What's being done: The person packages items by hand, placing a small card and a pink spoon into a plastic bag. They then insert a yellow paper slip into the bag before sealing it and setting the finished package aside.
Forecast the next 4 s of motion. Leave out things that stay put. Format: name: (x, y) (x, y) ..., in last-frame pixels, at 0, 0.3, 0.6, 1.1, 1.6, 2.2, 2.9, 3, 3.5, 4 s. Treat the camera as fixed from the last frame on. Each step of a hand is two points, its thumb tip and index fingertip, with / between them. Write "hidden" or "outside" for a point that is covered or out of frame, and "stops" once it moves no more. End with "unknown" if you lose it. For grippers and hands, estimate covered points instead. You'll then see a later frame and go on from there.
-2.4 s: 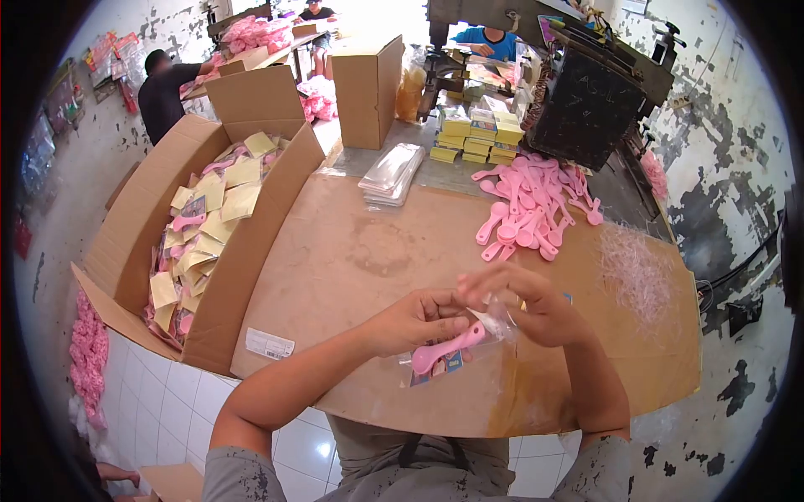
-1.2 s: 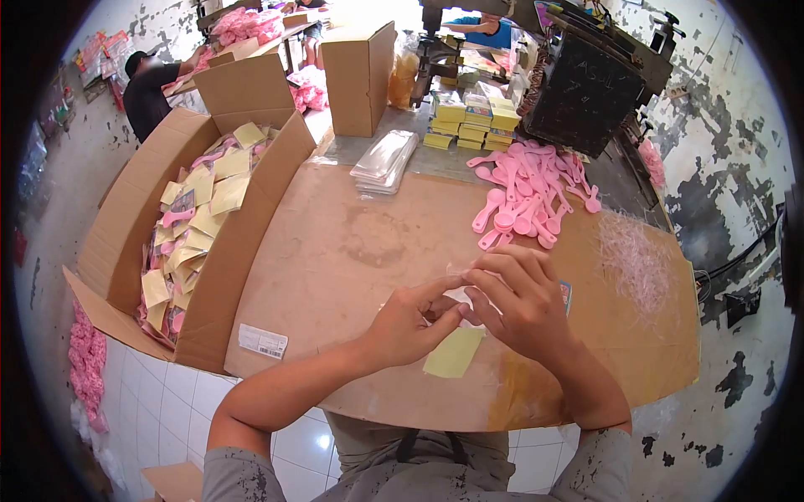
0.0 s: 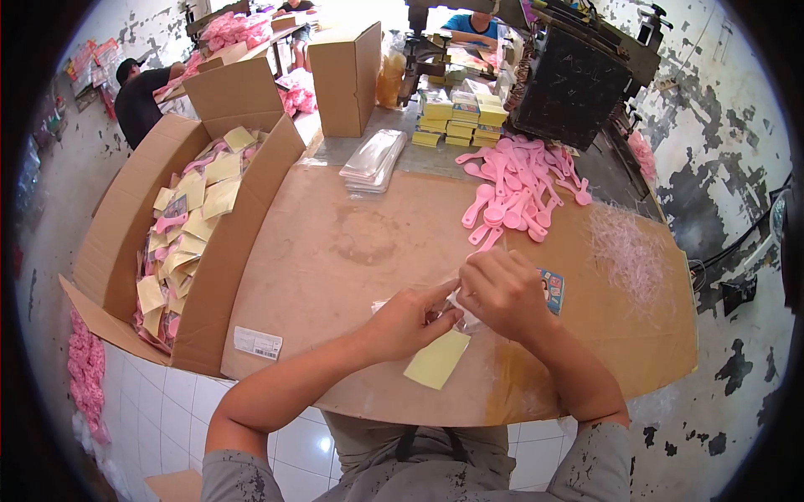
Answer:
clear packet with card and pink spoon: (440, 350) (438, 333) (442, 321) (446, 312) (451, 315) (461, 312) (462, 312) (461, 308) (467, 293) (236, 173)
left hand: (451, 312)/(464, 280) (450, 294)/(463, 270) (444, 277)/(453, 255) (442, 272)/(452, 268) (445, 281)/(454, 272) (444, 286)/(456, 273) (446, 287)/(456, 276) (444, 284)/(454, 274) (438, 287)/(445, 277) (285, 156)/(270, 131)
right hand: (470, 287)/(473, 276) (566, 240)/(569, 240) (647, 246)/(649, 227) (635, 239)/(635, 220) (485, 292)/(477, 271) (485, 283)/(478, 276) (484, 285)/(477, 266) (481, 288)/(475, 265) (500, 282)/(492, 256) (533, 282)/(528, 265)

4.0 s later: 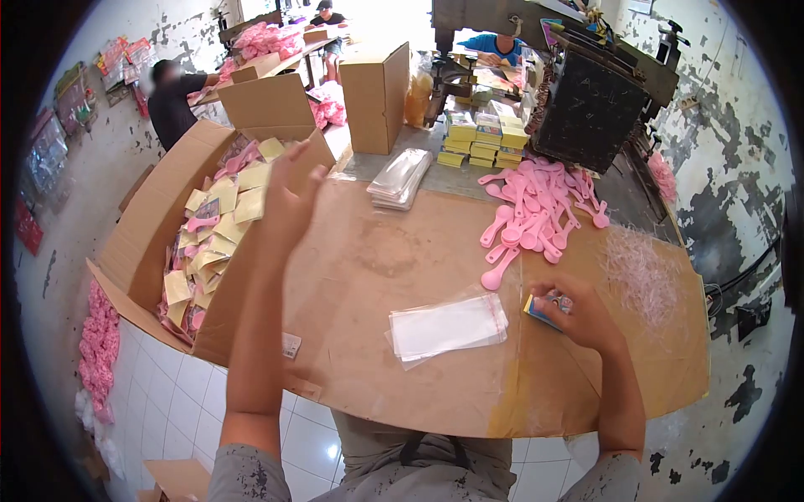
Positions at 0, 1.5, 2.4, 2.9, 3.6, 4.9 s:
left hand: (316, 171)/(303, 147) (283, 202)/(274, 169) (277, 201)/(265, 178) (278, 199)/(267, 177) (278, 197)/(269, 177) (462, 307)/(456, 287)
right hand: (542, 301)/(539, 284) (561, 310)/(559, 302) (561, 313)/(560, 305) (561, 314)/(560, 305) (559, 313)/(558, 304) (564, 306)/(567, 293)

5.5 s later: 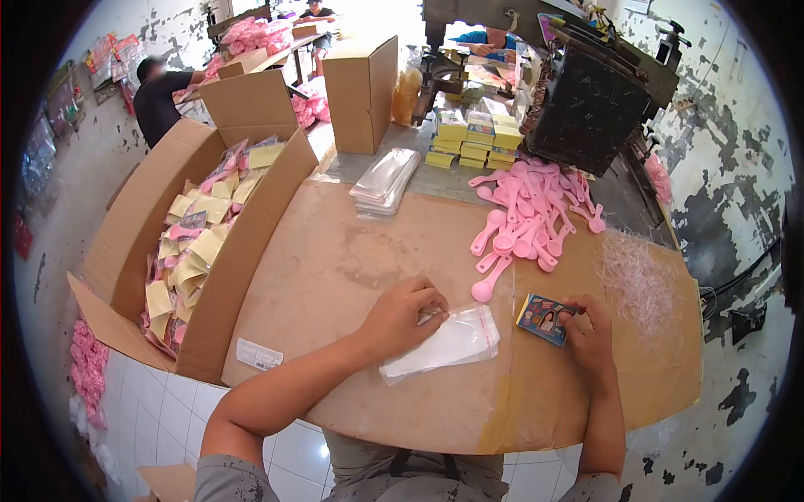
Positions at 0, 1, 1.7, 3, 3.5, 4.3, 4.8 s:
clear plastic bag: (446, 341) (429, 349) (444, 353) (432, 349) (443, 360) (470, 377) (447, 362)
blue picture card with yellow back: (545, 318) (494, 318) (463, 334) (444, 338) (448, 354) (478, 374) (452, 356)
pink plastic spoon: hidden hidden hidden (502, 293) (488, 309) (476, 367) hidden
left hand: (443, 316)/(442, 309) (453, 322)/(457, 292) (457, 329)/(466, 301) (454, 316)/(461, 299) (458, 328)/(467, 313) (467, 348)/(481, 314) (463, 332)/(476, 314)
right hand: (563, 316)/(570, 308) (517, 317)/(511, 296) (486, 333)/(487, 306) (525, 268)/(523, 248) (506, 293)/(512, 272) (501, 343)/(499, 334) (488, 317)/(483, 303)

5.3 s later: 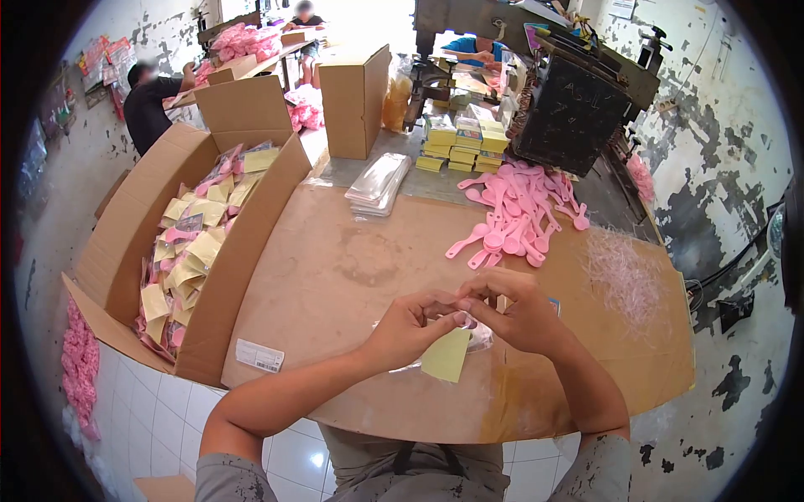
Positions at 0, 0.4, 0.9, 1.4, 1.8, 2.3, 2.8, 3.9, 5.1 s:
clear plastic bag: (446, 350) (440, 351) (440, 353) (444, 346) (436, 353) (430, 354) (432, 338) (447, 328) (456, 322)
blue picture card with yellow back: (446, 353) (439, 355) (441, 358) (443, 352) (436, 357) (431, 356) (433, 341) (446, 330) (456, 326)
pink plastic spoon: hidden hidden hidden hidden hidden (406, 379) (420, 371) (444, 360) (448, 352)
left hand: (459, 317)/(468, 308) (457, 317)/(467, 307) (457, 317)/(465, 303) (460, 318)/(468, 300) (457, 325)/(459, 294) (456, 332)/(458, 295) (452, 306)/(453, 282) (444, 294)/(451, 286) (436, 297)/(443, 287)
right hand: (466, 306)/(464, 297) (467, 306)/(465, 296) (467, 305)/(464, 295) (476, 291)/(474, 282) (460, 306)/(459, 294) (467, 296)/(471, 289) (602, 273)/(601, 269) (460, 312)/(454, 293) (478, 294)/(471, 288)

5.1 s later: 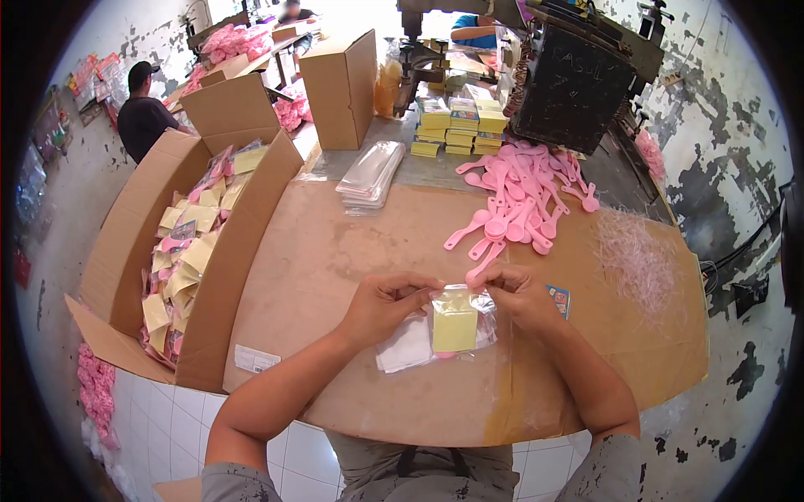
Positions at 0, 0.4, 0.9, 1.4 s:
clear plastic bag: (455, 321) (453, 322) (453, 300) hidden
blue picture card with yellow back: (455, 325) (453, 322) (454, 298) hidden
pink plastic spoon: (446, 354) (446, 356) (449, 333) hidden
left hand: (431, 295)/(439, 284) (431, 294)/(438, 284) (436, 289)/(436, 273) (359, 227)/(356, 205)
right hand: (478, 290)/(470, 283) (480, 295)/(470, 288) (476, 298)/(471, 279) (551, 292)/(551, 270)

